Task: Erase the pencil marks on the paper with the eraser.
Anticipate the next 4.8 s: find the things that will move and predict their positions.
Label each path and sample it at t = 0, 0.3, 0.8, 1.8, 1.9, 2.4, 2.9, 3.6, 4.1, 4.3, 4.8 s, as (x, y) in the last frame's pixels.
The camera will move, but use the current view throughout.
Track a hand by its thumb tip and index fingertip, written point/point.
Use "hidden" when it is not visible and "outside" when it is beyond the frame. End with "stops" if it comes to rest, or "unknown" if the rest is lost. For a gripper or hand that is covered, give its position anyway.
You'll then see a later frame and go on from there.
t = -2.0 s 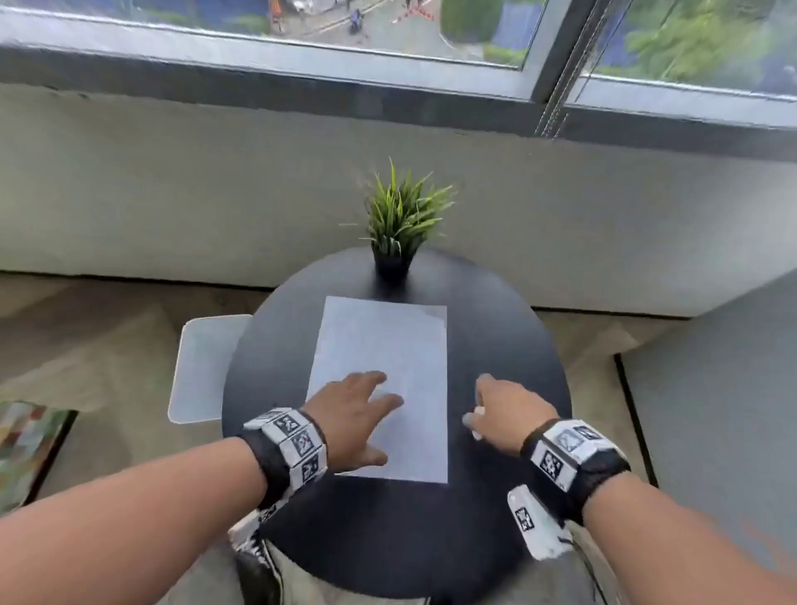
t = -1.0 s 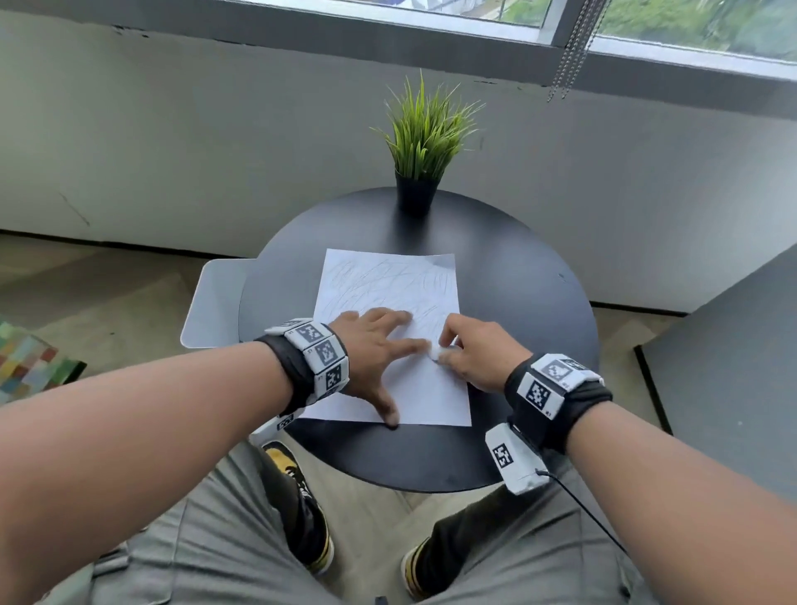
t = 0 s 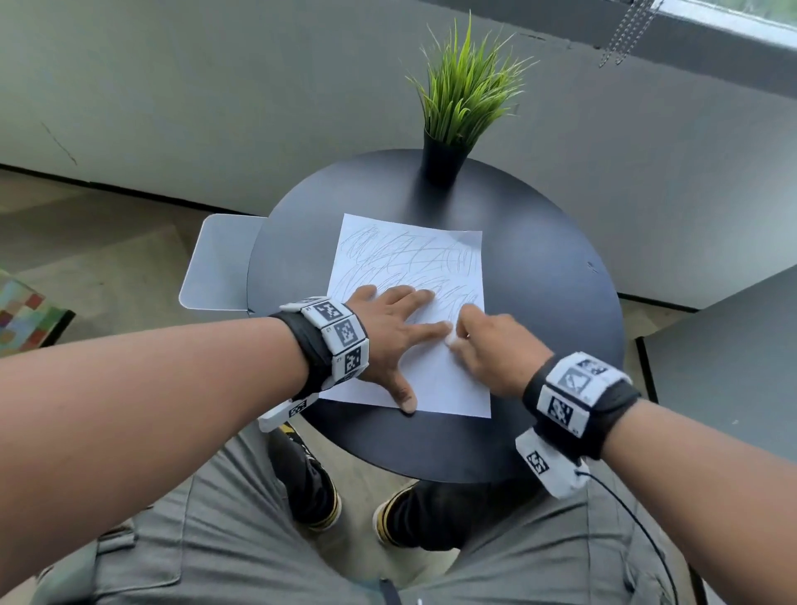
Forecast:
small white eraser: (452, 339) (447, 347) hidden hidden hidden hidden hidden hidden (470, 366) hidden hidden
left hand: (416, 408)/(447, 320) (416, 409)/(448, 320) (414, 411)/(448, 323) (426, 418)/(450, 323) (426, 418)/(452, 323) (427, 417)/(453, 323) (425, 418)/(454, 326) (425, 418)/(459, 329) (428, 417)/(465, 328) (433, 417)/(464, 329) (455, 425)/(464, 328)
right hand: (452, 341)/(464, 333) (450, 350)/(461, 340) (440, 406)/(452, 398) (464, 354)/(468, 348) (465, 369)/(458, 357) (466, 373)/(454, 356) (469, 407)/(452, 394) (465, 432)/(456, 424) (482, 368)/(481, 356) (465, 415)/(477, 413) (484, 375)/(479, 365)

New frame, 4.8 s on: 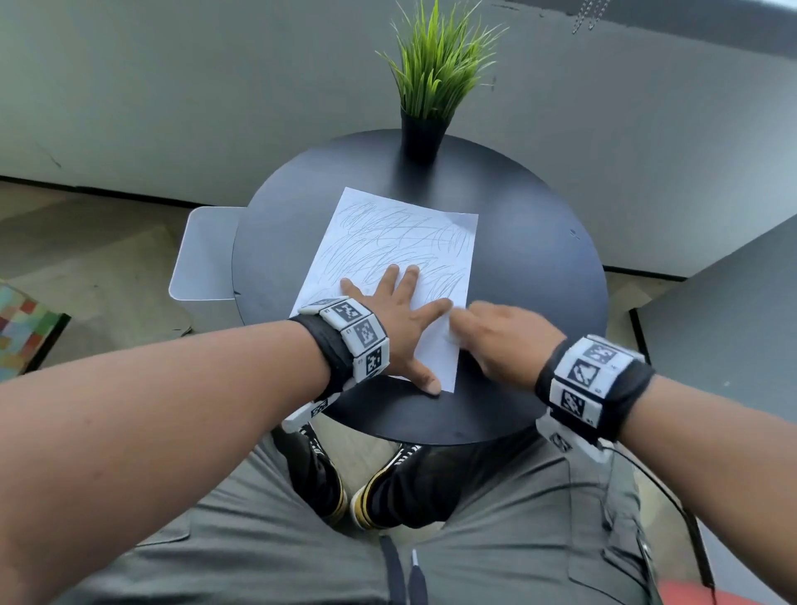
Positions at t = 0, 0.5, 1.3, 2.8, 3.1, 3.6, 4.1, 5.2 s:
white paper sheet with pencil scribbles: (389, 283) (389, 284) (389, 284) (387, 309) (387, 308) (385, 307) (391, 303) (390, 302)
small white eraser: hidden hidden (461, 307) hidden (446, 289) (426, 322) hidden (432, 320)
left hand: (442, 391)/(448, 299) (442, 390)/(446, 298) (442, 389)/(437, 291) (412, 392)/(421, 288) (415, 390)/(423, 289) (391, 406)/(413, 293) (397, 401)/(412, 287) (401, 401)/(417, 290)
right hand: (468, 340)/(463, 332) (457, 383)/(449, 374) (463, 303)/(481, 306) (434, 348)/(421, 334) (444, 296)/(452, 285) (419, 320)/(429, 323) (420, 324)/(421, 323) (431, 317)/(432, 315)

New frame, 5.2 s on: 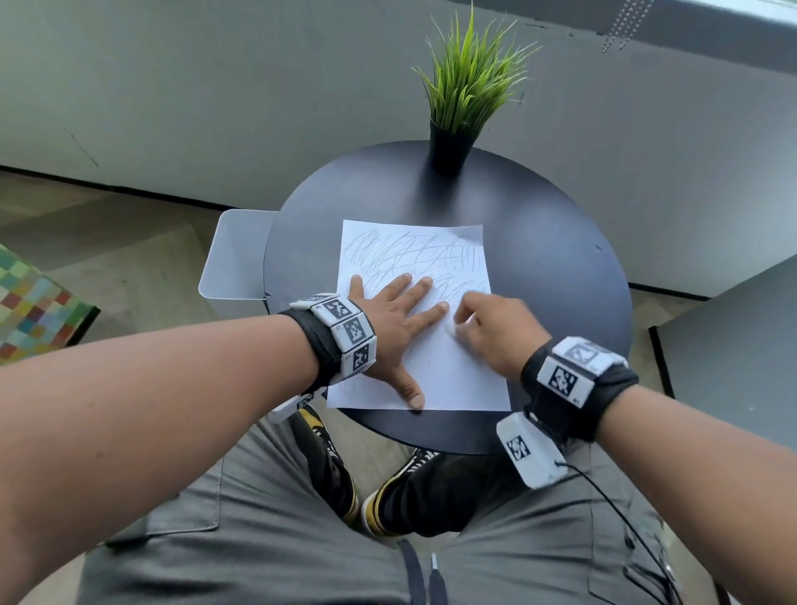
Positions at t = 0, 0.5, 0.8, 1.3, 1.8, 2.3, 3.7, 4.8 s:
small white eraser: (457, 328) (459, 333) (460, 336) (461, 341) (474, 338) hidden hidden hidden
left hand: (424, 407)/(442, 298) (424, 407)/(445, 302) (424, 408)/(447, 307) (424, 406)/(447, 303) (417, 404)/(440, 315) (415, 413)/(441, 314) (424, 411)/(442, 309) (411, 411)/(426, 313)
right hand: (457, 326)/(457, 324) (437, 365)/(432, 363) (437, 380)/(435, 379) (460, 338)/(464, 336) (468, 333)/(478, 332) (447, 379)/(442, 375) (434, 373)/(426, 370) (437, 350)/(433, 345)

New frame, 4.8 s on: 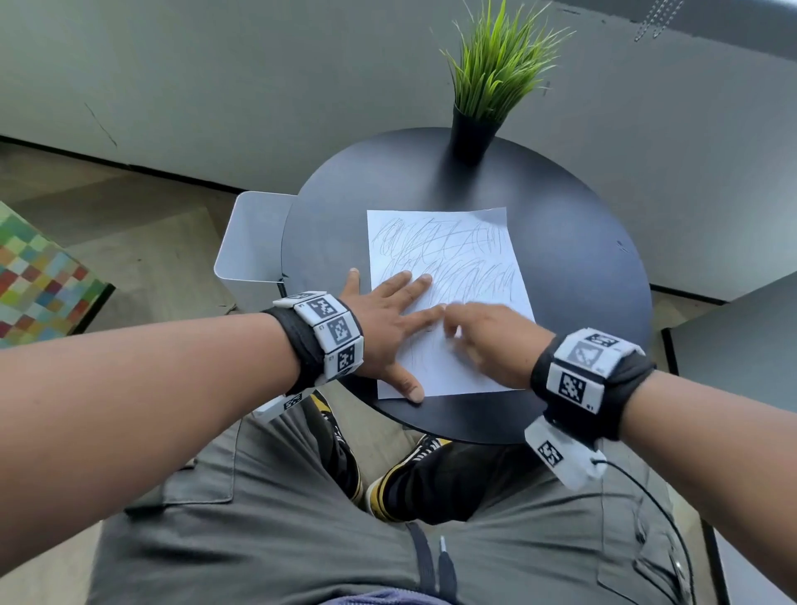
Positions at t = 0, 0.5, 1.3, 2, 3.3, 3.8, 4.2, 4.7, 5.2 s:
white paper sheet with pencil scribbles: (450, 297) (450, 297) (448, 296) (450, 297) (463, 296) (465, 297) (468, 299) (465, 298) (472, 299)
small white eraser: hidden hidden (465, 320) hidden hidden hidden (440, 372) (458, 325) (467, 325)
left hand: (425, 397)/(443, 301) (426, 395)/(444, 301) (429, 394)/(443, 299) (429, 396)/(444, 300) (415, 393)/(441, 302) (415, 393)/(441, 304) (416, 395)/(445, 304) (417, 394)/(444, 302) (418, 388)/(424, 294)
right hand: (454, 338)/(450, 333) (450, 358)/(441, 352) (458, 323)/(464, 314) (444, 349)/(447, 344) (430, 363)/(426, 358) (449, 348)/(447, 343) (436, 382)/(440, 381) (461, 324)/(462, 320) (464, 321)/(476, 324)

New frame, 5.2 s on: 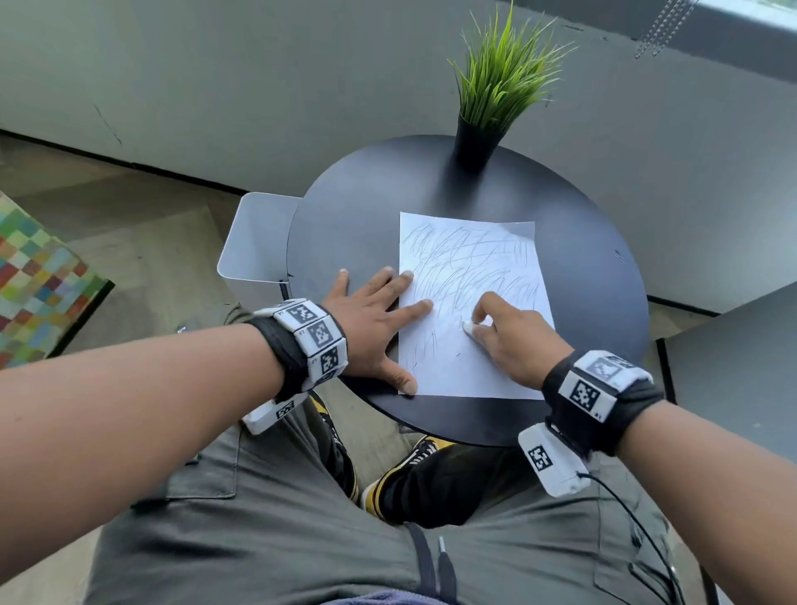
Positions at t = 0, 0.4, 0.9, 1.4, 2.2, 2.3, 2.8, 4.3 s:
right hand: (467, 324)/(478, 327) (433, 357)/(425, 348) (438, 359)/(425, 346) (447, 358)/(429, 341) (439, 342)/(429, 328) (437, 392)/(425, 379) (439, 350)/(447, 344) (441, 383)/(439, 373)

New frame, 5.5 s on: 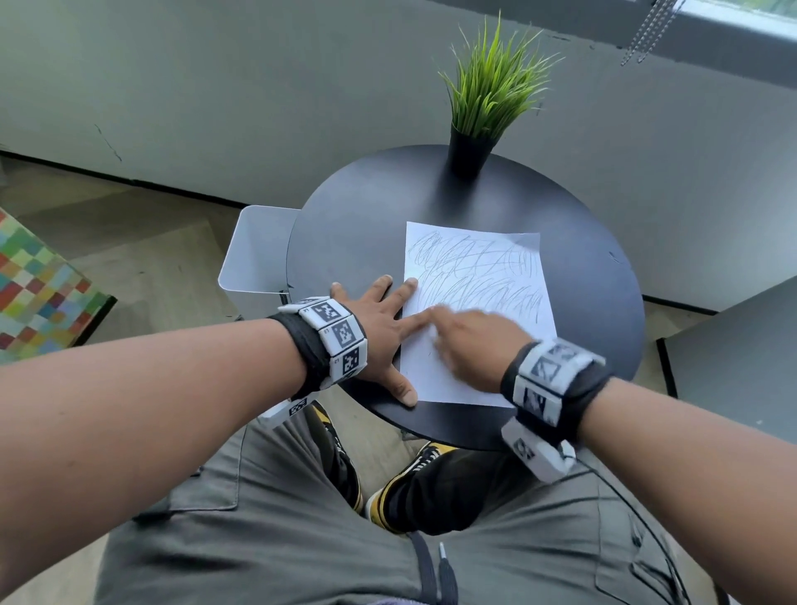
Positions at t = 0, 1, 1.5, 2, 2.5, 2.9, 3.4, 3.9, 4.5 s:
white paper sheet with pencil scribbles: (476, 312) (464, 327) (459, 327) (458, 328) (460, 327) (461, 328) (458, 330) stops
small white eraser: hidden (466, 324) (476, 320) (478, 323) (480, 327) (481, 330) (483, 331) (485, 333) hidden
left hand: (420, 404)/(435, 306) (421, 396)/(452, 311) (427, 400)/(450, 309) (421, 398)/(451, 306) (419, 397)/(455, 309) (415, 396)/(456, 309) (411, 396)/(456, 311) (429, 396)/(446, 316) (421, 403)/(455, 309)
right hand: (439, 339)/(444, 331) (473, 330)/(473, 325) (475, 315)/(481, 316) (455, 355)/(459, 348) (456, 356)/(461, 354) (480, 328)/(493, 330) (463, 394)/(459, 386) (482, 328)/(492, 328) (466, 369)/(455, 358)

